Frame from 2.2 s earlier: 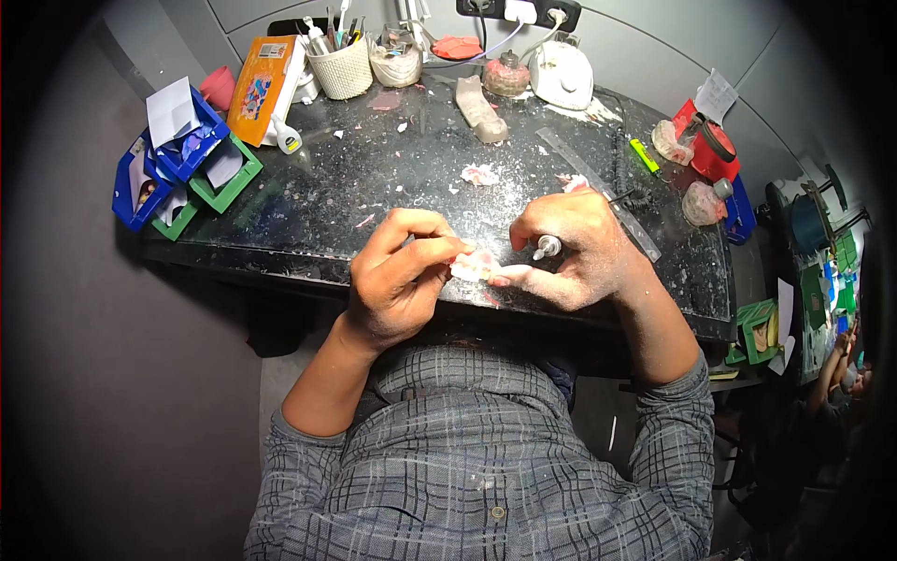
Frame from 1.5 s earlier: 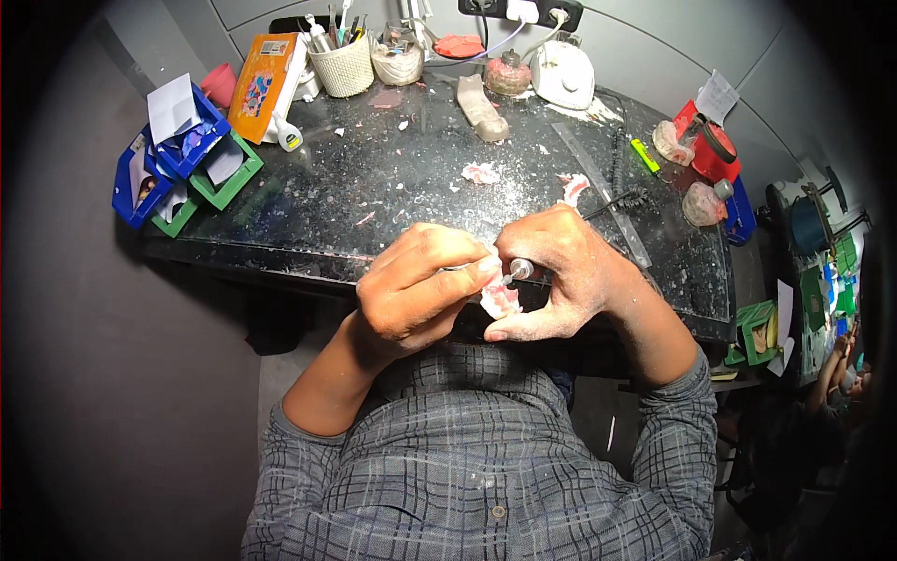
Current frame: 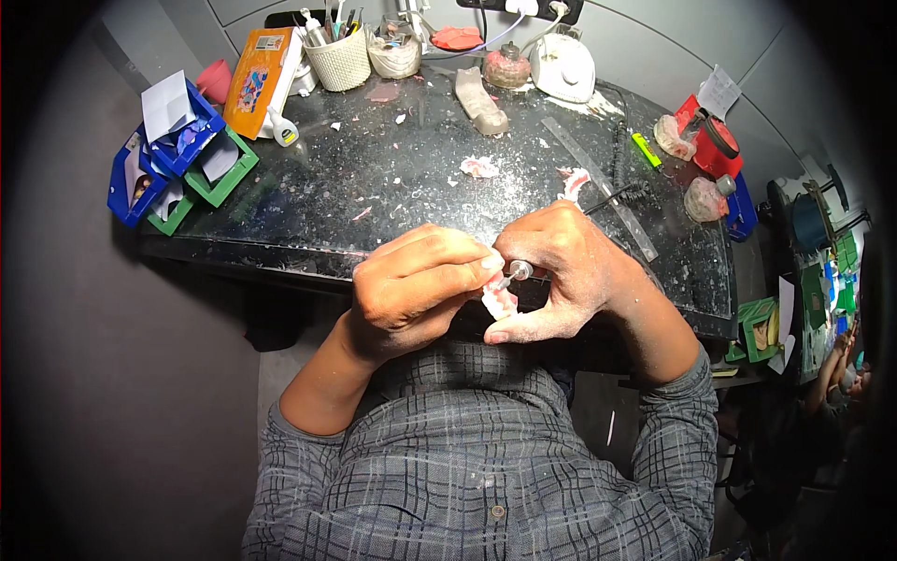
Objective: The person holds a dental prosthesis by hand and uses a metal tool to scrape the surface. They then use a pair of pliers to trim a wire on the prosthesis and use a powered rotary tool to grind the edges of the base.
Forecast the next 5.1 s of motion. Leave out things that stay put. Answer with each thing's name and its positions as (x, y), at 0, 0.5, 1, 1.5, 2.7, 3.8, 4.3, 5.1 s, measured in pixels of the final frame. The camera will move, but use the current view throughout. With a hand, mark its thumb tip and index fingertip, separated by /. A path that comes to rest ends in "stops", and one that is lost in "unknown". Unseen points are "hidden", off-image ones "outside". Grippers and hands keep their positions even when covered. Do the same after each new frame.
pink and white dental prosthesis: (499, 296) (497, 296) (495, 291) (494, 292) (484, 283) (484, 278) (485, 288) (479, 283)
left hand: (481, 285)/(495, 263) (478, 280)/(491, 263) (478, 277)/(485, 262) (480, 278)/(486, 263) (467, 277)/(478, 261) (466, 269)/(471, 257) (467, 281)/(475, 265) (469, 271)/(469, 259)

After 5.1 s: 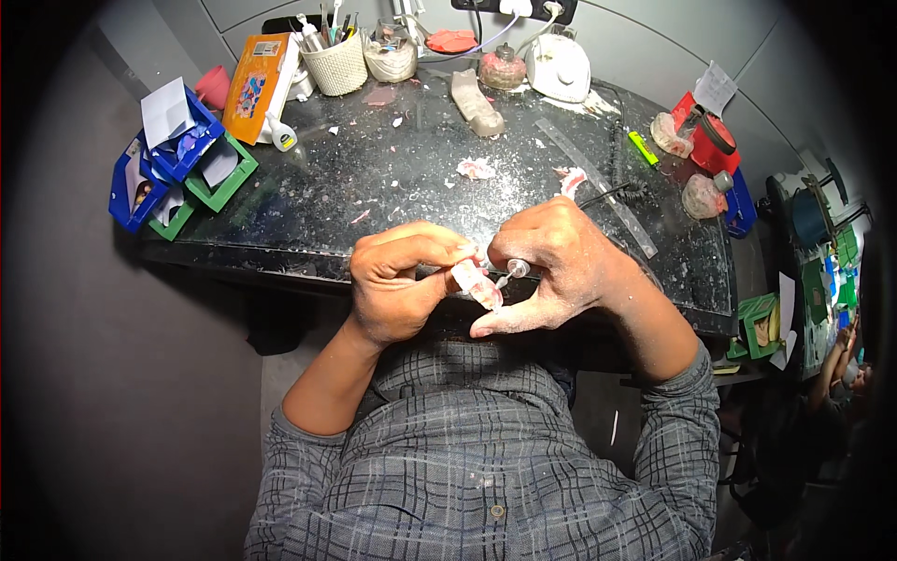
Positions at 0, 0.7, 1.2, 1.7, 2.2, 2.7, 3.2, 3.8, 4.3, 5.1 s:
pink and white dental prosthesis: (476, 283) (460, 252) (470, 237) (460, 232) (471, 237) (473, 235) (472, 235) (468, 229) (463, 228) (457, 235)
powered rotary handpiece: (519, 268) (532, 245) (551, 236) (530, 235) (518, 227) (514, 231) (512, 229) stops
left hand: (466, 272)/(466, 260) (433, 244)/(442, 237) (464, 263)/(455, 237) (454, 243)/(446, 201) (460, 258)/(454, 227) (459, 253)/(461, 229) (457, 256)/(457, 229) (457, 253)/(452, 215) (456, 252)/(446, 208) (449, 246)/(446, 207)
right hand: (484, 330)/(531, 274) (502, 276)/(516, 248) (528, 246)/(493, 205) (489, 259)/(506, 227) (476, 259)/(524, 238) (477, 257)/(521, 241) (477, 257)/(518, 240) (472, 261)/(516, 238) (468, 258)/(518, 230) (465, 259)/(512, 222)

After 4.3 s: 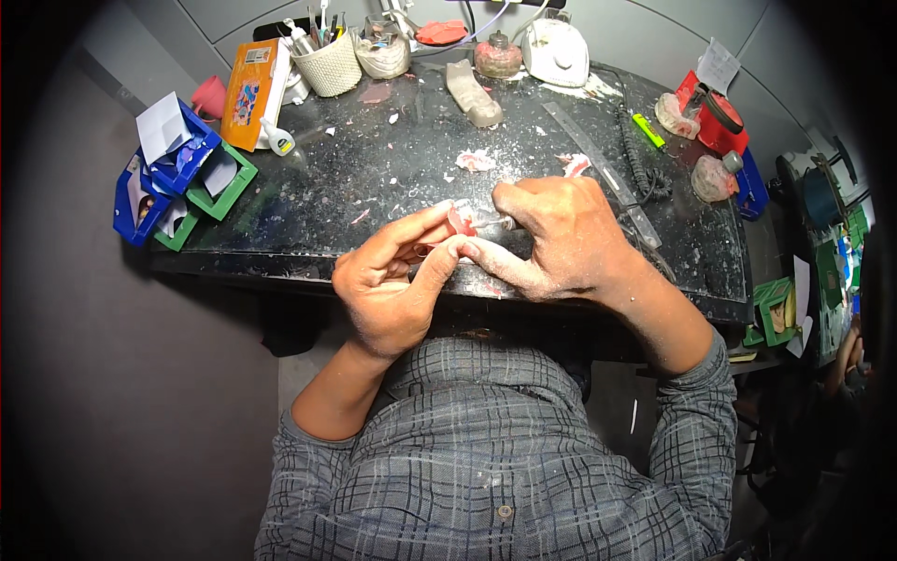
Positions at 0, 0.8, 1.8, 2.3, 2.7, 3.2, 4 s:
pink and white dental prosthesis: (461, 223) (456, 230) (459, 232) (450, 276) (452, 277) (453, 276) (446, 270)
powered rotary handpiece: (509, 223) (506, 222) (506, 214) (498, 247) (494, 259) stops
left hand: (455, 248)/(442, 204) (448, 243)/(443, 203) (439, 232)/(450, 207) (437, 257)/(460, 254) (445, 255)/(447, 256) (442, 259)/(443, 259) (432, 249)/(435, 247)
right hand: (468, 254)/(519, 222) (465, 255)/(513, 214) (473, 255)/(522, 218) (469, 300)/(514, 251) (463, 304)/(505, 260) (463, 302)/(500, 258) (460, 295)/(505, 252)

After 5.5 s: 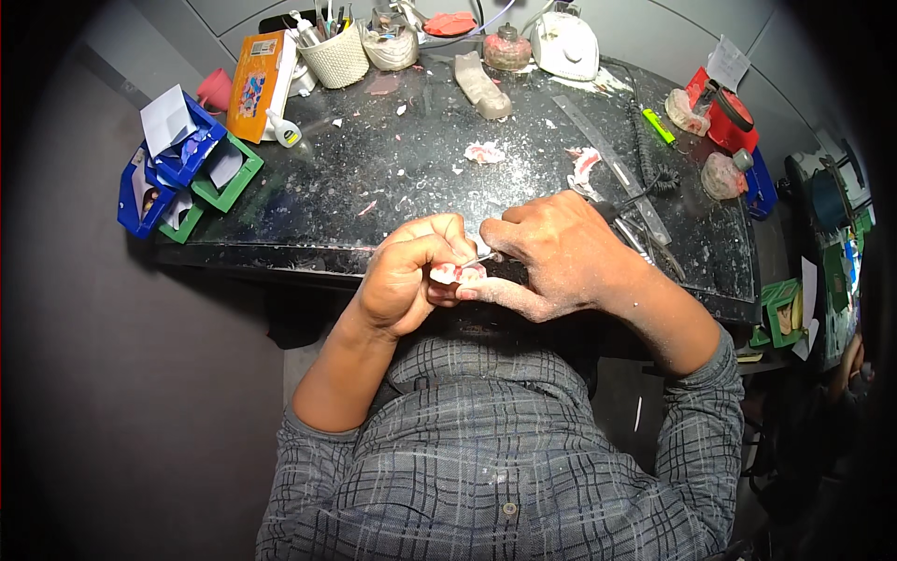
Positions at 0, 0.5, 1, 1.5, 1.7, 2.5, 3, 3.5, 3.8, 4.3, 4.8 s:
pink and white dental prosthesis: (458, 273) (458, 278) (459, 265) (464, 246) (469, 235) (474, 229) (474, 236) (462, 214) (458, 212) (449, 208) (470, 214)
powered rotary handpiece: (500, 255) (501, 260) (507, 242) (509, 237) (524, 205) (533, 213) (537, 197) (522, 189) (515, 200) (514, 210) (530, 206)
left hand: (448, 253)/(455, 257) (459, 259)/(456, 265) (454, 242)/(454, 249) (455, 240)/(450, 233) (457, 236)/(450, 221) (447, 227)/(448, 191) (459, 238)/(456, 195) (449, 224)/(447, 190) (448, 223)/(443, 187) (456, 228)/(419, 164) (459, 240)/(455, 229)
right hand: (472, 297)/(508, 254) (478, 300)/(510, 248) (485, 274)/(521, 231) (483, 266)/(522, 220) (497, 239)/(531, 196) (509, 233)/(514, 212) (506, 214)/(520, 200) (501, 209)/(517, 191) (493, 216)/(522, 203) (479, 250)/(525, 219) (517, 221)/(501, 197)

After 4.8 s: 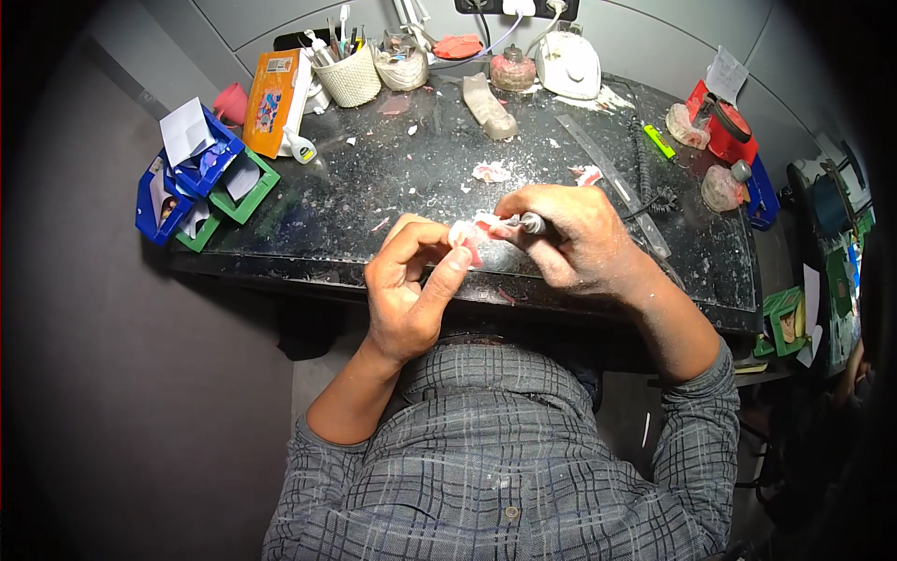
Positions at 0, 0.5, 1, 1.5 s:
pink and white dental prosthesis: (476, 231) (477, 251) (481, 262) (485, 263)
powered rotary handpiece: (533, 223) (518, 243) stops
left hand: (466, 256)/(462, 245) (499, 286)/(472, 276) (508, 300)/(481, 277) (504, 297)/(484, 280)
right hand: (521, 238)/(506, 215) (480, 300)/(535, 257) stops

